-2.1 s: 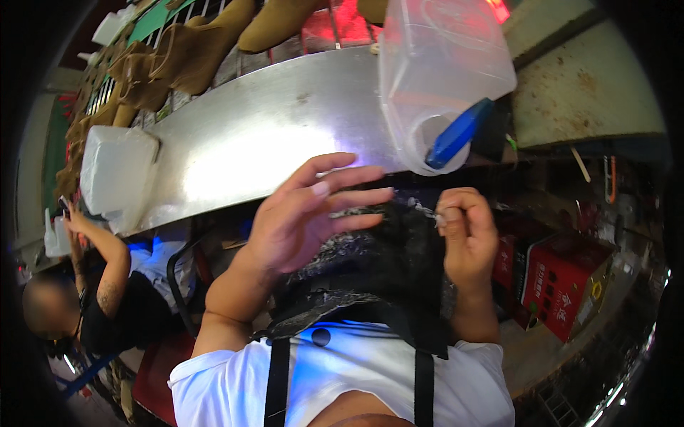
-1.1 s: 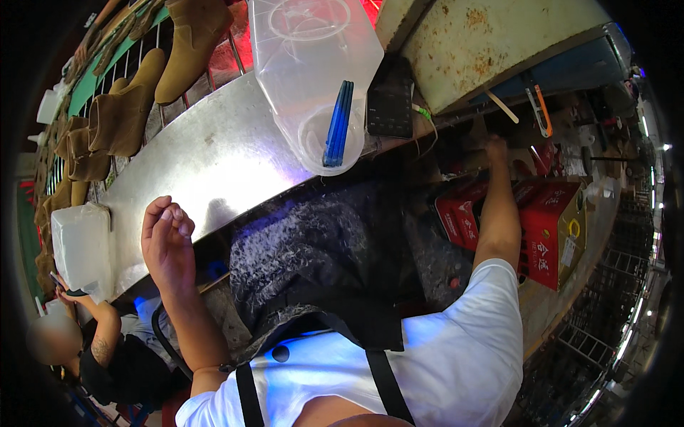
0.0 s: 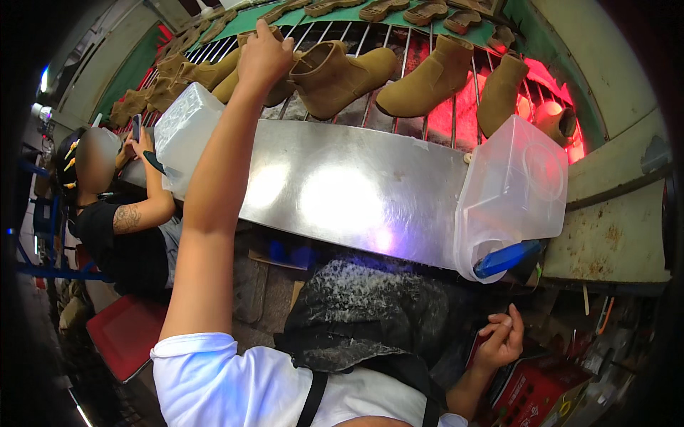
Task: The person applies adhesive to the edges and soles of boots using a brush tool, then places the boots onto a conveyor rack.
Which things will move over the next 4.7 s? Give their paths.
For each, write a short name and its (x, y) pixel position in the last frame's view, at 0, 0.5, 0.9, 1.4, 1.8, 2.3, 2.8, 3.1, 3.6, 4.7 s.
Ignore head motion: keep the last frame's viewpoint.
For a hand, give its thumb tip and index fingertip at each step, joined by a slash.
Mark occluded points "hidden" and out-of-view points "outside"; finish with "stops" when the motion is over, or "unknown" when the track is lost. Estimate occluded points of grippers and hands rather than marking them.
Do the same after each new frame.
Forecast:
blue-green glue brush: (506, 259) (506, 259) (506, 259) (502, 261) (510, 263) (504, 273) (505, 266) (504, 270) (438, 284) (415, 272)
tan suede ankle boot: (267, 77) (283, 56) (317, 1) (375, 195) (374, 178) (380, 127) (372, 121) (335, 156) (337, 244) (332, 237)
left hand: (287, 39)/(268, 27) (280, 21)/(279, 11) outside (350, 153)/(383, 117) (379, 250)/(421, 267) (385, 191)/(396, 94) (383, 196)/(392, 136) (358, 223)/(374, 162) (327, 269)/(337, 245) (322, 277)/(325, 271)
right hand: (507, 319)/(513, 304) (480, 321)/(482, 306) (531, 293)/(543, 273) (503, 264)/(527, 230) (507, 260)/(524, 255) (503, 263)/(506, 262) (499, 263)/(503, 253) (510, 259)/(508, 258) (470, 283)/(451, 275) (405, 282)/(414, 263)

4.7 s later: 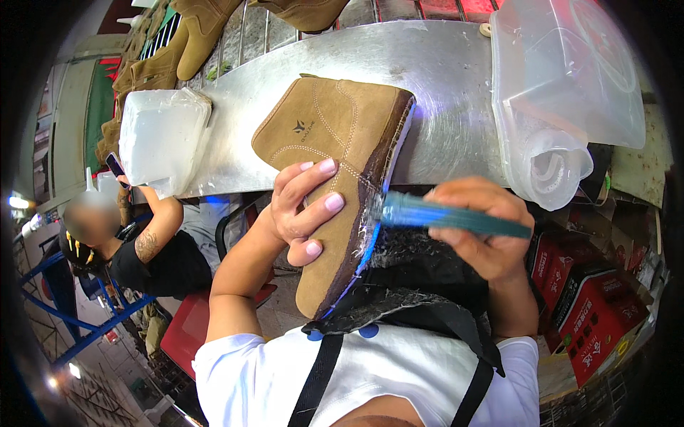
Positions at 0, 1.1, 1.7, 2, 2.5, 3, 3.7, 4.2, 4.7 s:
blue-green glue brush: (449, 217) (460, 177) (461, 222) (460, 235) (459, 306) (492, 268) (523, 280) (490, 369) (541, 392)
tan suede ankle boot: (340, 176) (340, 173) (346, 170) (345, 178) (358, 207) (371, 209) (380, 214) (398, 215) (437, 193)
left hand: (333, 239)/(326, 240) (336, 238)/(330, 247) (343, 233)/(343, 250) (348, 230)/(347, 240) (361, 214)/(360, 216) (375, 188)/(365, 167) (381, 190)/(383, 172) (397, 193)/(407, 149) (411, 176)/(450, 92)
right hand: (438, 231)/(446, 202) (451, 183)/(463, 160) (447, 234)/(454, 201) (451, 253)/(456, 229) (447, 329)/(465, 296) (490, 305)/(486, 258) (528, 308)/(524, 267) (482, 385)/(500, 364) (531, 416)/(560, 395)

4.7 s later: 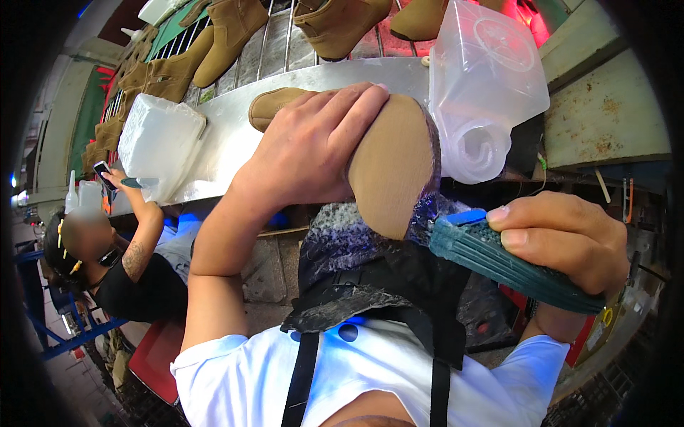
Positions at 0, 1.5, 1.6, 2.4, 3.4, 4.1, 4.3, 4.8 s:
blue-green glue brush: (504, 262) (495, 85) (492, 94) (451, 137) (442, 126) (415, 161) (468, 178) (503, 160)
tan suede ankle boot: (385, 160) (374, 81) (373, 80) (361, 90) (349, 99) (344, 104) (339, 91) (286, 92)
left hand: (367, 158)/(385, 89) (333, 161)/(363, 81) (334, 159)/(366, 67) (337, 139)/(364, 60) (343, 128)/(365, 40) (337, 127)/(356, 40) (327, 148)/(340, 64) (320, 190)/(294, 119)
right hand: (502, 267)/(517, 240) (523, 121)/(502, 51) (520, 125)/(499, 62) (464, 158)/(447, 129) (462, 144)/(445, 113) (426, 178)/(413, 155) (475, 190)/(472, 161) (502, 165)/(505, 155)

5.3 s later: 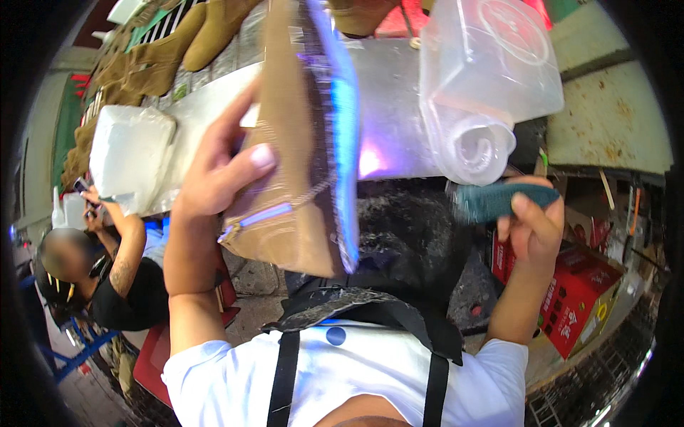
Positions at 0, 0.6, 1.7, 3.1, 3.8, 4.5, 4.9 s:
blue-green glue brush: (500, 201) (451, 265) (451, 239) (501, 295) (569, 313) (569, 373) (549, 367)
tan suede ankle boot: (299, 160) (327, 190) (322, 203) (334, 187) (322, 203) (290, 250) (293, 271)
left hand: (269, 155)/(272, 81) (309, 161)/(327, 94) (318, 157)/(331, 99) (302, 107)/(338, 121) (294, 136)/(342, 133) (289, 180)/(385, 186) (277, 245)/(364, 278)
right hand: (521, 196)/(507, 182) (467, 271)/(465, 227) (449, 261)/(452, 226) (504, 309)/(512, 282) (548, 334)/(548, 295) (558, 380)/(564, 345) (539, 385)/(531, 352)

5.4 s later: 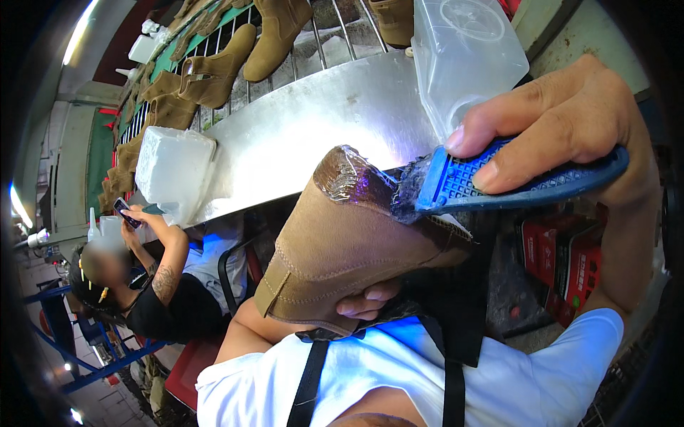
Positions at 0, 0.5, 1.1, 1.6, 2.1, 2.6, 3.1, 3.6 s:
blue-green glue brush: (508, 181) (493, 188) (536, 168) (493, 144) (491, 170) (537, 186) (537, 151) (525, 154)
tan suede ankle boot: (347, 243) (348, 238) (352, 235) (358, 241) (360, 237) (320, 224) (260, 56) (355, 12)
left hand: (329, 213)/(414, 248) (337, 199)/(421, 240) (347, 212)/(417, 241) (356, 217)/(422, 247) (343, 221)/(405, 246) (288, 188)/(345, 163) (284, 40)/(281, 0) (360, 2)/(382, 0)
right hand: (536, 226)/(502, 189) (518, 209)/(496, 193) (552, 191)/(532, 148) (498, 154)/(450, 133) (501, 189)/(472, 178) (556, 187)/(549, 179) (551, 174)/(550, 148) (529, 176)/(539, 155)

